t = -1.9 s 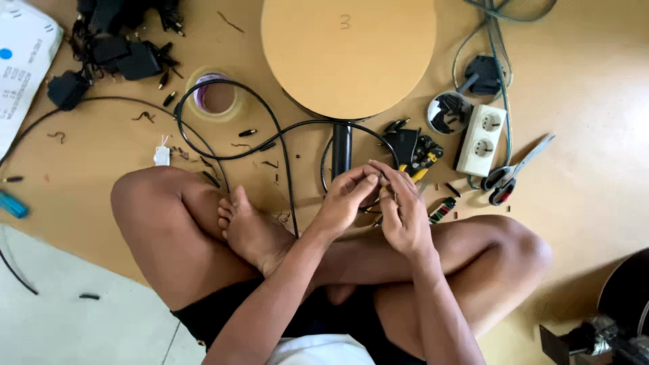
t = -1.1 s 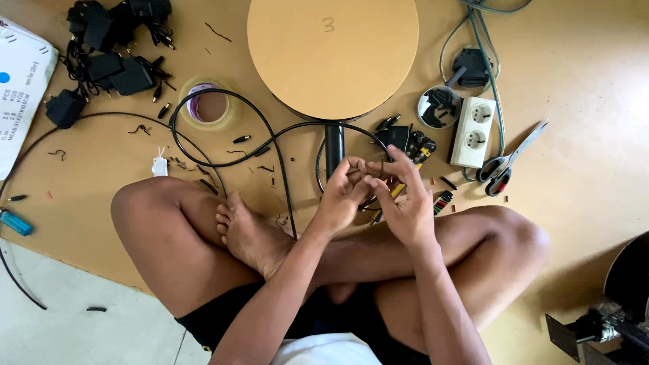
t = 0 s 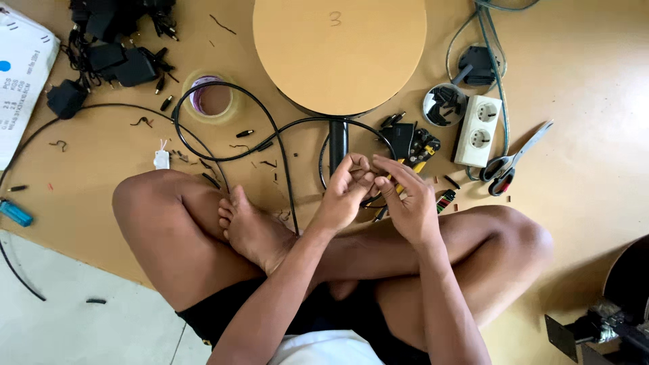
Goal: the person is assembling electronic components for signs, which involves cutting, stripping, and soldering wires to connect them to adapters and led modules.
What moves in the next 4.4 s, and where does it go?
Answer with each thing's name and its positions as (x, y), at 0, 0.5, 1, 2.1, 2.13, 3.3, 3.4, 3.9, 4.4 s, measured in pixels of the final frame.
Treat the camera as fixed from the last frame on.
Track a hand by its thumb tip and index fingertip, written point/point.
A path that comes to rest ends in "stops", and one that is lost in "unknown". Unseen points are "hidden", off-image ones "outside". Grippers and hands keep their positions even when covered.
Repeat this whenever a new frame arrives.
left hand: (372, 175)/(369, 169) (371, 175)/(367, 169) (373, 176)/(370, 169) (380, 173)/(383, 172) (380, 173)/(383, 172) (379, 172)/(383, 179) stops
right hand: (377, 175)/(373, 159) (379, 176)/(371, 163) (382, 173)/(374, 164) (399, 164)/(395, 174) (400, 164)/(396, 176) (398, 176)/(391, 177) (402, 175)/(394, 177) (429, 164)/(428, 162) (389, 182)/(385, 176)

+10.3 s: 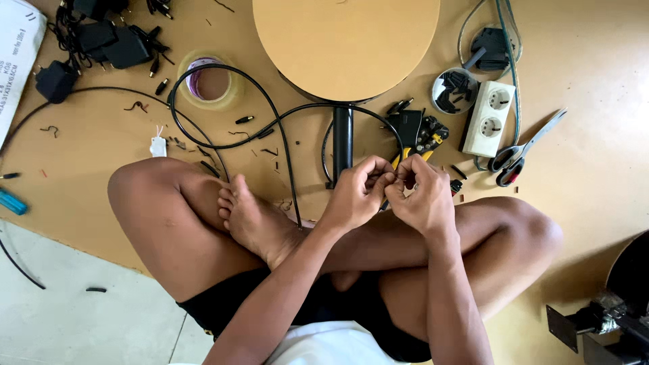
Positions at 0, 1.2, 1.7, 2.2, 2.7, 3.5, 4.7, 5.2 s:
left hand: (389, 173)/(396, 173) (390, 173)/(394, 170) (393, 180)/(396, 175) (395, 182)/(398, 178) (394, 180)/(395, 179) (392, 181)/(393, 180) (373, 158)/(374, 156) (385, 162)/(385, 155)
right hand: (396, 181)/(402, 182) (403, 171)/(410, 148) (401, 181)/(400, 149) (402, 183)/(392, 159) (399, 181)/(386, 163) (400, 182)/(386, 166) (421, 164)/(418, 149) (373, 181)/(381, 145)

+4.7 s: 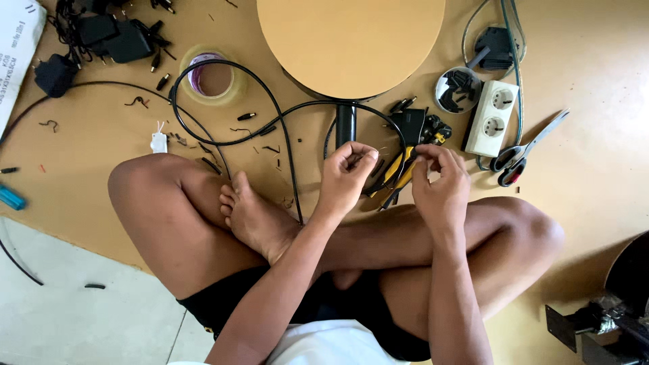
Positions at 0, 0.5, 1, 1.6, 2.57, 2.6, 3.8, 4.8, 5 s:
black cable with stripped end: (309, 102) (310, 103) (310, 105) (312, 104) (326, 98) (326, 99) (341, 96) (323, 102) (322, 102)
grey heat-shrink tube: (479, 58) (479, 58) (479, 58) (479, 58) (479, 58) (479, 58) hidden (384, 153) (381, 146)
left hand: (375, 156)/(377, 154) (388, 160)/(387, 153) (362, 148)/(364, 145) (293, 218)/(303, 202) (362, 148)/(364, 141) (368, 145)/(370, 136) (391, 141)/(389, 136) (376, 155)/(375, 141) (378, 153)/(375, 137)
right hand: (424, 162)/(420, 147) (375, 179)/(383, 143) (391, 167)/(397, 147) (385, 173)/(386, 165) (475, 125)/(475, 119) (475, 119)/(475, 115) (477, 71)/(476, 69) (397, 159)/(400, 150) (393, 151)/(395, 142)

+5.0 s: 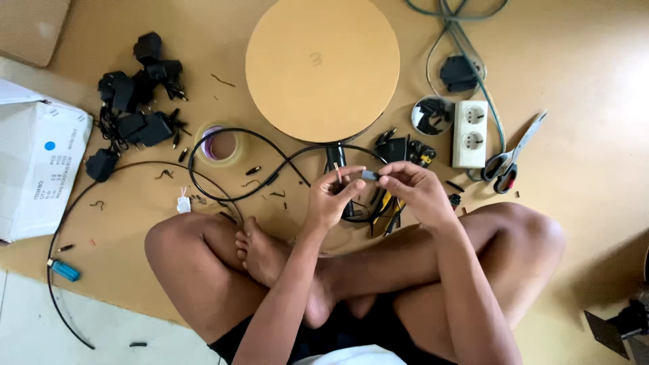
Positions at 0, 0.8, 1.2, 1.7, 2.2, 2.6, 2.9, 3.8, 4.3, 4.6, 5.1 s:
left hand: (366, 182)/(362, 169) (366, 175)/(364, 170) (366, 174)/(364, 171) (348, 174)/(360, 179) (359, 175)/(364, 184) (361, 173)/(366, 183) (363, 177)/(367, 182) (366, 183)/(367, 193) (353, 191)/(357, 201) (353, 197)/(352, 206) (363, 192)/(365, 182)
right hand: (379, 178)/(381, 170) (367, 180)/(364, 169) (367, 178)/(365, 175) (380, 174)/(378, 167) (375, 175)/(368, 168) (376, 174)/(368, 167) (375, 176)/(369, 170) (378, 179)/(369, 178) (373, 183)/(368, 180) (369, 188)/(365, 185) (376, 183)/(373, 180)

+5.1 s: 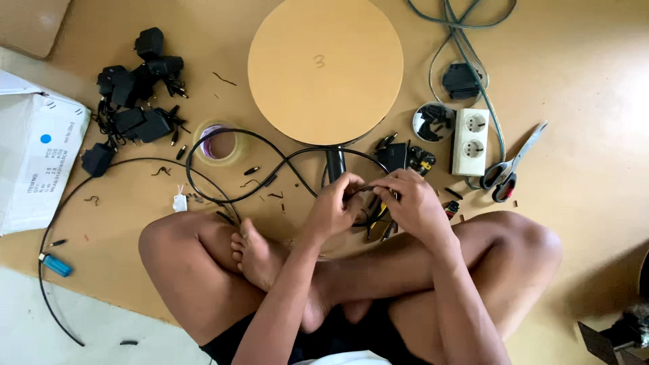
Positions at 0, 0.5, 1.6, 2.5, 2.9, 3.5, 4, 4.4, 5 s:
left hand: (361, 197)/(364, 187) (369, 196)/(368, 195) (365, 193)/(370, 174) (352, 206)/(361, 163) (358, 183)/(371, 180) (369, 191)/(373, 194) (370, 185)/(370, 190) (370, 183)/(370, 186) (366, 185)/(368, 187)
right hand: (375, 189)/(372, 185) (384, 190)/(380, 185) (387, 174)/(384, 170) (353, 191)/(355, 182) (364, 192)/(363, 185) (439, 124)/(435, 118) (434, 135)/(430, 131) (432, 135)/(428, 131) (438, 136)/(430, 134)

